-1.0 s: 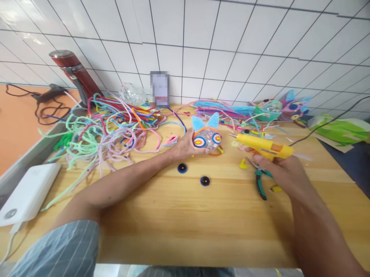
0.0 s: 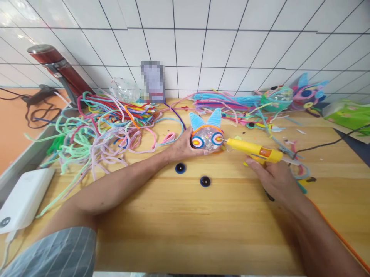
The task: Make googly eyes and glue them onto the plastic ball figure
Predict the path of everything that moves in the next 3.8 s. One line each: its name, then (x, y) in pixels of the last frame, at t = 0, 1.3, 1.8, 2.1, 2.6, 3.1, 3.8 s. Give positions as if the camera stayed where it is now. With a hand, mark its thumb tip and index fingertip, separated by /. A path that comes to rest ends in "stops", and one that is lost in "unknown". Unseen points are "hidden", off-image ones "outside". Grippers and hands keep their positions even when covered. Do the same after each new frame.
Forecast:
right hand: (246, 158)/(246, 160) (243, 159)/(249, 167) (244, 159)/(248, 167) (243, 159)/(251, 168) (243, 161)/(248, 168) (243, 160)/(249, 168) (243, 158)/(246, 160)

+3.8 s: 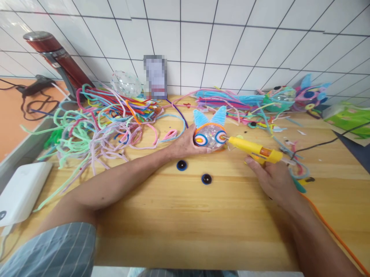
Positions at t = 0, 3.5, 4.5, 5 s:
yellow hot glue gun: (257, 151) (358, 189) stops
black googly eye with blue rim: (206, 178) (210, 181) (227, 138) (225, 138)
right hand: (246, 157)/(247, 159) (210, 181)/(212, 178) (225, 142)/(227, 135) (223, 142)/(226, 135)

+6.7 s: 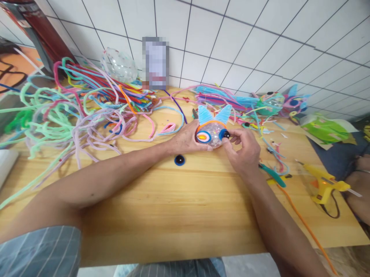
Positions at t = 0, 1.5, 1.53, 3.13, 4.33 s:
left hand: (215, 149)/(210, 129) (214, 149)/(207, 127) (214, 149)/(208, 127) (213, 151)/(207, 125) (210, 148)/(203, 125)
right hand: (225, 139)/(227, 134) (227, 140)/(231, 132) (227, 140)/(230, 133) (274, 135)/(275, 129) (228, 145)/(230, 139)

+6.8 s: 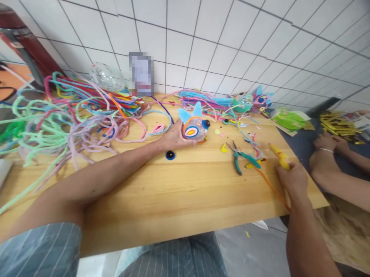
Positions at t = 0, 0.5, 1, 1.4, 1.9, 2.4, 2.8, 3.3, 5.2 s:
yellow hot glue gun: (282, 158) (284, 148) (228, 145) (220, 150) (216, 149) (216, 149) (217, 149) (219, 150) (236, 136)
right hand: (276, 164)/(287, 167) (265, 152)/(272, 151) (221, 151)/(221, 149) (218, 156)/(218, 150) (216, 155)/(216, 150) (216, 154)/(217, 153) (216, 154)/(219, 154) (217, 155)/(220, 155) (235, 141)/(233, 142)

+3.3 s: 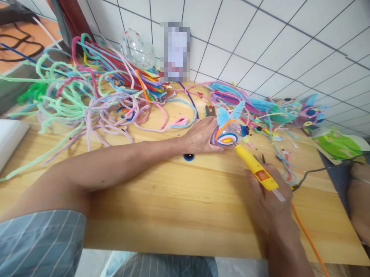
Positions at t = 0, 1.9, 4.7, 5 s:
yellow hot glue gun: (256, 168) (288, 158) (330, 198) (330, 198)
black googly eye with blue rim: (188, 156) (188, 156) (236, 140) (232, 138)
right hand: (248, 171)/(251, 172) (286, 163)/(277, 162) (233, 144)/(237, 135) (229, 141)/(233, 133)

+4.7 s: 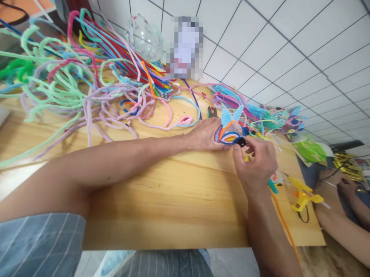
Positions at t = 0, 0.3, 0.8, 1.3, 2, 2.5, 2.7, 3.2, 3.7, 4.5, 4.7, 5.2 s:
clear plastic ball figure with blue ears: (230, 134) (230, 133) (230, 133) (231, 134) (233, 136) (234, 140) (233, 139) (238, 141) stops
black googly eye with blue rim: (245, 132) (245, 131) (245, 132) (246, 136) (247, 141) (247, 144) (245, 143) (248, 146) stops
black googly eye with blue rim: (240, 142) (236, 140) (234, 139) (230, 139) (225, 138) stops
right hand: (237, 146)/(241, 138) (233, 143)/(237, 136) (232, 143)/(236, 134) (238, 147)/(249, 137) (233, 148)/(238, 137) (233, 149)/(242, 135) (232, 149)/(242, 134) (229, 149)/(242, 134) stops

